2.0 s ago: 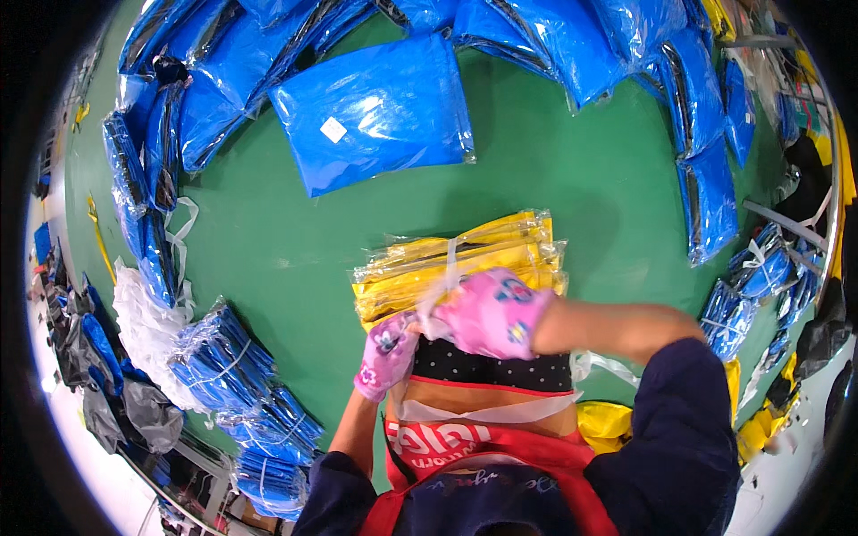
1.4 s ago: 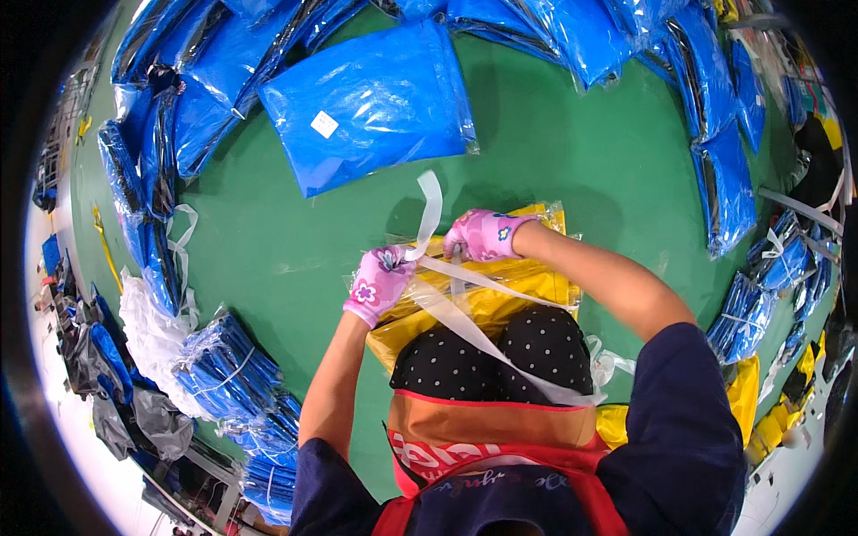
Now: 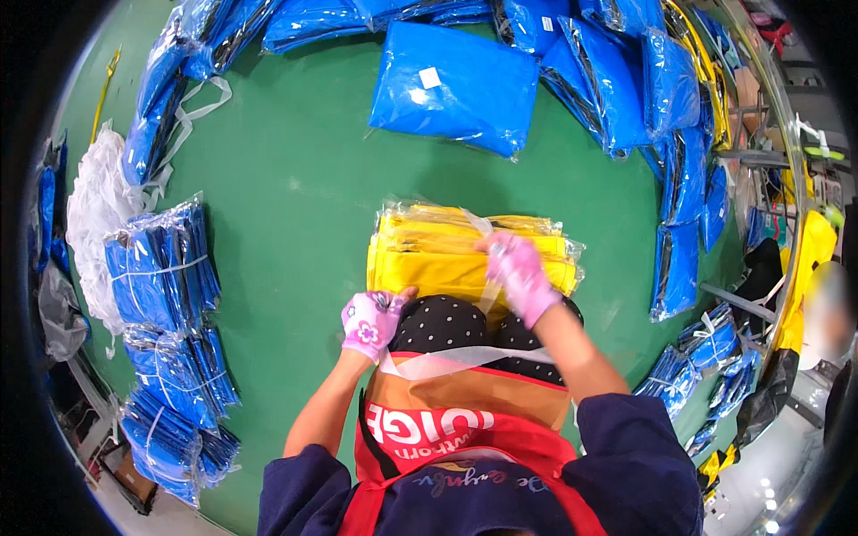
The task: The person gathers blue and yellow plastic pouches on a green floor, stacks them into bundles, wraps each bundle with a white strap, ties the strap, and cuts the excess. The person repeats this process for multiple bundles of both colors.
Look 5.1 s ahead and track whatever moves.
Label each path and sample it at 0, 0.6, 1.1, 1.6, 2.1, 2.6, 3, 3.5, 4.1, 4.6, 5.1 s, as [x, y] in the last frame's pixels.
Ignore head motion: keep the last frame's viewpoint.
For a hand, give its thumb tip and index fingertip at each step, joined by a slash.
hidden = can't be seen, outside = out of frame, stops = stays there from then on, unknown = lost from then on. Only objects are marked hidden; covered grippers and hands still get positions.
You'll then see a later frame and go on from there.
long white strap: [416, 362] [370, 340] [403, 277] [423, 238] [418, 255] [421, 237] [399, 256] [384, 288] [367, 321] [384, 339] [401, 295]
left hand: [411, 293]/[393, 318] [395, 292]/[389, 289] [337, 240]/[334, 236] [343, 269]/[366, 293] [357, 259]/[365, 263] [341, 256]/[349, 260] [355, 276]/[371, 280] [347, 273]/[363, 269] [318, 330]/[327, 328] [331, 332]/[327, 317] [386, 282]/[387, 288]
right hand: [490, 247]/[479, 251] [366, 327]/[359, 323] [353, 288]/[358, 293] [367, 283]/[360, 280] [367, 269]/[371, 265] [352, 271]/[358, 283] [329, 242]/[344, 259] [357, 305]/[373, 298] [373, 288]/[375, 290] [365, 292]/[378, 293] [374, 275]/[372, 273]

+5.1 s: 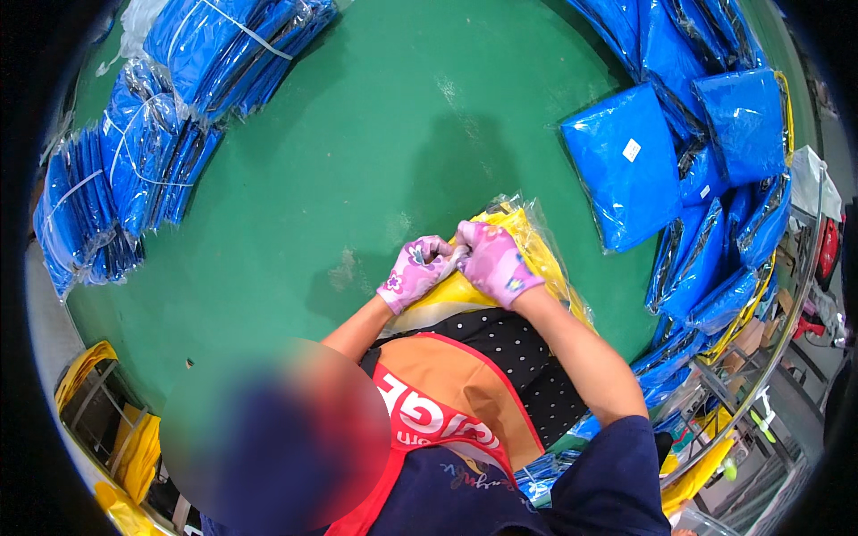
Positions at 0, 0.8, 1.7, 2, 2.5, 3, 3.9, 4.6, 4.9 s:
bundle of yellow pouches: [489, 268] [489, 268] [520, 317] [518, 318] [527, 357] [522, 330] [514, 333] stops
long white strap: [449, 275] [432, 249] [533, 434] [533, 434] [533, 434] [533, 434] [407, 275] [400, 286] [399, 286]
orange thread snips: hidden hidden hidden hidden [467, 425] [444, 409] [442, 341] [394, 317] [395, 315]
left hand: [457, 258]/[451, 262] [416, 204]/[418, 194] [511, 349]/[531, 321] [507, 337]/[512, 330] [516, 390]/[556, 371] [534, 370]/[548, 367] [386, 276]/[387, 271] [381, 274]/[373, 289] [377, 278]/[375, 291]
right hand: [461, 247]/[460, 243] [458, 265]/[457, 260] [528, 370]/[558, 374] [517, 360]/[537, 366] [481, 418]/[491, 416] [435, 404]/[442, 403] [449, 323]/[428, 336] [398, 296]/[380, 314] [397, 297]/[382, 314]

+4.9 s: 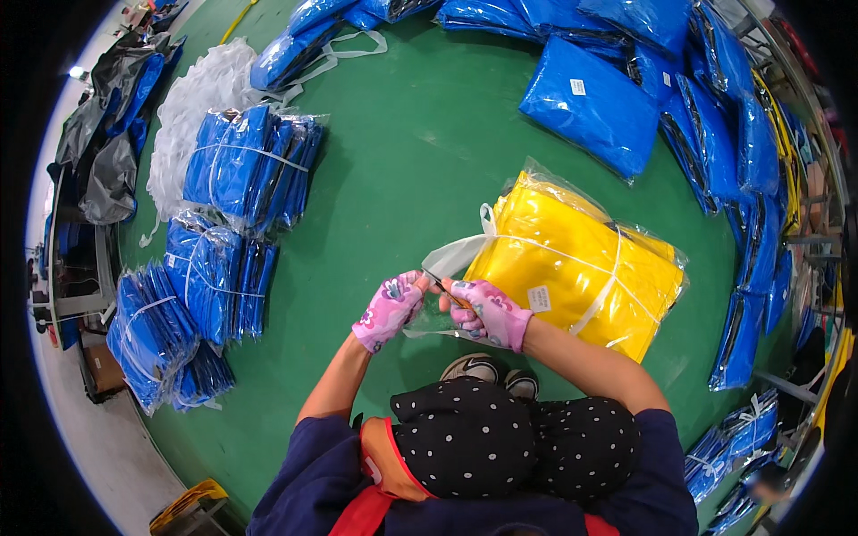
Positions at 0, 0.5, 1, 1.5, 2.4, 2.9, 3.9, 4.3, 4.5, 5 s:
bundle of yellow pouches: [574, 268] [574, 268] [574, 268] [557, 268] [631, 336] stops
long white strap: [440, 263] [454, 288] [433, 350] [455, 348] [620, 364] [598, 364] [668, 301] [709, 244] [739, 250] [770, 329]
orange thread snips: [448, 291] [453, 300] [458, 310] hidden hidden [762, 402] [714, 338] [700, 322] [698, 269] [751, 323]
left hand: [428, 279]/[433, 295] [452, 301]/[441, 306] [419, 298]/[425, 310] [443, 376]/[444, 367] [320, 282]/[310, 267] [517, 349]/[529, 333] outside unknown
right hand: [449, 284]/[444, 307] [651, 295]/[637, 298] [465, 305]/[467, 335] [557, 272]/[538, 279] [445, 232]/[437, 241] [760, 373]/[754, 354] [637, 426]/[630, 422] [683, 319]/[699, 305] [684, 270]/[702, 239] [733, 319]/[736, 313]

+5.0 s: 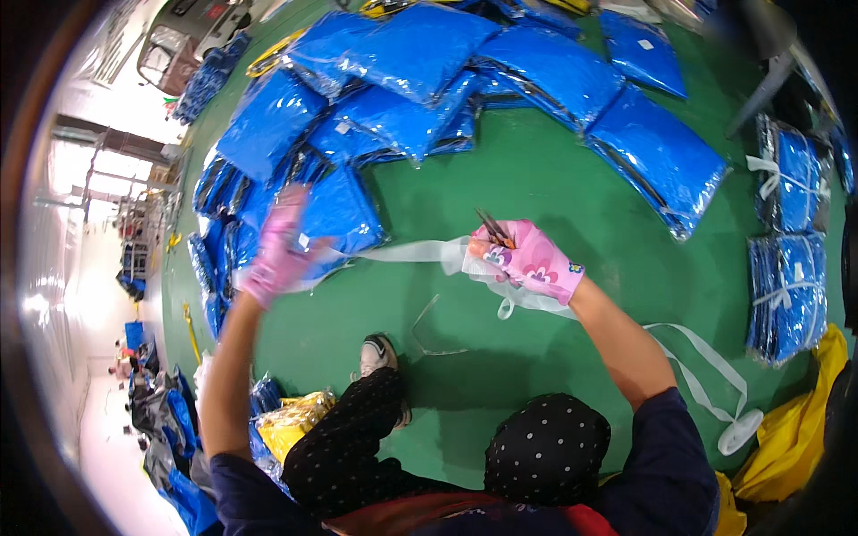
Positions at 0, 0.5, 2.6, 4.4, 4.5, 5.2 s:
long white strap: [449, 252] [639, 275] [623, 377] [401, 262] [398, 263] [315, 272]
orange thread snips: [496, 233] [838, 262] hidden [514, 250] [476, 232] [454, 198]
left hand: [322, 236]/[309, 191] [341, 259]/[325, 226] [444, 272]/[445, 278] [397, 275]/[399, 263] [397, 275]/[399, 263] [226, 320]/[235, 312]
right hand: [485, 255]/[478, 248] [837, 223]/[831, 211] [750, 458]/[749, 456] [567, 279]/[587, 259] [533, 261]/[552, 239] [645, 192]/[652, 183]

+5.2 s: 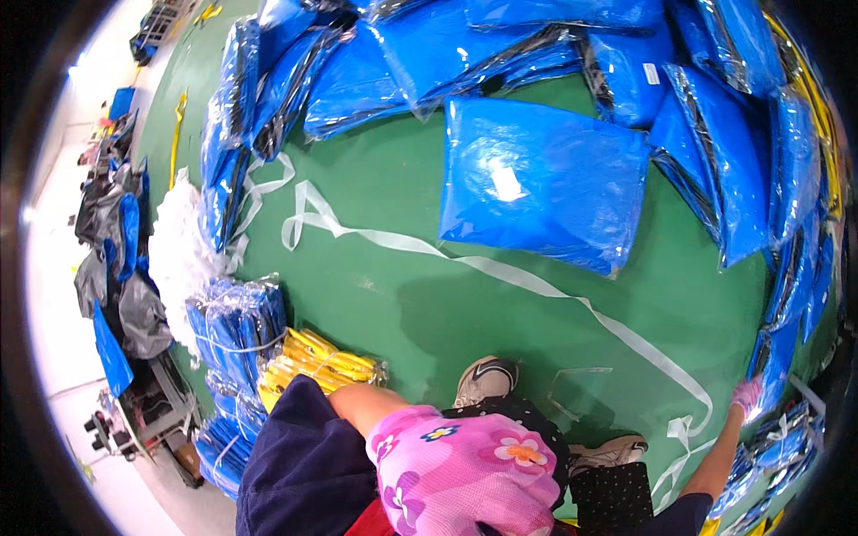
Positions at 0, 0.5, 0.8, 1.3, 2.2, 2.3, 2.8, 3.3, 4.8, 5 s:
long white strap: [503, 272] [503, 272] [503, 272] [503, 272] [458, 264] [493, 264] [661, 351] stops
orange thread snips: [713, 339] [724, 311] stops
blue pouch with white label: [543, 184] [543, 184] [537, 185] [655, 220] [548, 284] [568, 289] [588, 326] [589, 357] hidden hidden
blue plastic pouch: [724, 161] [724, 161] [724, 161] [724, 161] [724, 161] [724, 161] [724, 161] [704, 261] [639, 328] [635, 335]
left hand: outside [542, 432]/[576, 368] [460, 196]/[455, 191] [341, 212]/[356, 219] [307, 210]/[302, 197] [358, 209]/[355, 192] [565, 368]/[578, 323] [581, 346]/[597, 318] [597, 301]/[614, 251] [591, 296]/[612, 252]
right hand: [745, 372]/[750, 365] [660, 360]/[670, 347] [656, 331]/[686, 299] [668, 313]/[677, 285] [638, 369]/[643, 358] [589, 365]/[597, 354] [677, 300]/[675, 300] [703, 358]/[696, 335] [617, 347]/[636, 324] [706, 330]/[699, 321]

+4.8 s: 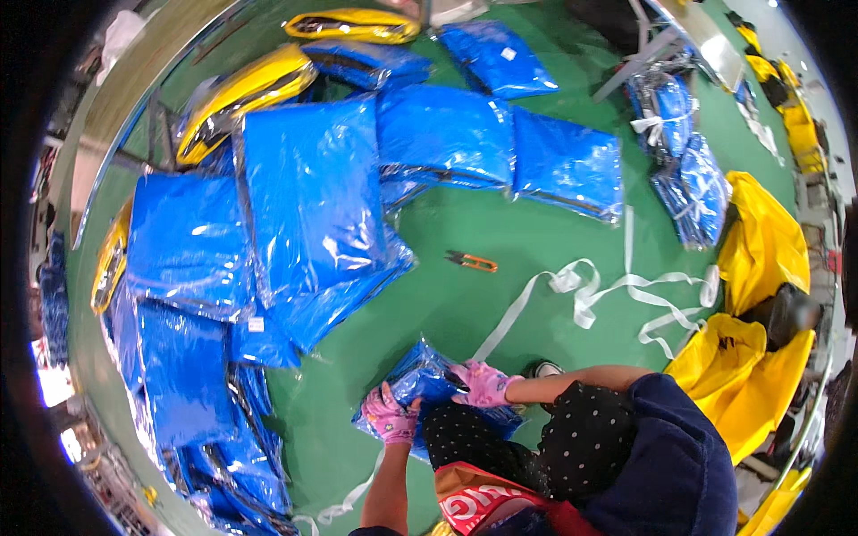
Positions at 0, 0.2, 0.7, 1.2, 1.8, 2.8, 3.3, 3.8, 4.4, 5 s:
blue plastic pouch: [567, 163] [567, 163] [569, 153] [423, 164] [345, 247] [429, 407] [428, 391] [424, 399] [424, 399] hidden
large blue plastic pouch: [312, 198] [312, 198] [315, 188] [290, 203] hidden [281, 252] [281, 252] [281, 252] [306, 291] [343, 408]
blue plastic pouch: [445, 137] [445, 137] [445, 137] [445, 137] [445, 137] [445, 137] [445, 137] [466, 123] [257, 268] [366, 432]
left hand: [420, 400]/[384, 384] [418, 399]/[386, 381] [286, 240]/[243, 237] [307, 251]/[276, 249] [274, 258]/[261, 255] [405, 437]/[368, 423] [415, 387]/[394, 380] [344, 365]/[323, 360] [225, 331]/[251, 299] [307, 493]/[317, 472]
right hand: [455, 401]/[453, 364] [484, 290]/[479, 284] [574, 167]/[565, 174] [508, 171]/[504, 150] [383, 170]/[376, 182] [478, 412]/[476, 383] [478, 406]/[493, 385] [499, 140]/[489, 148] [279, 215]/[280, 200] [438, 429]/[399, 351]

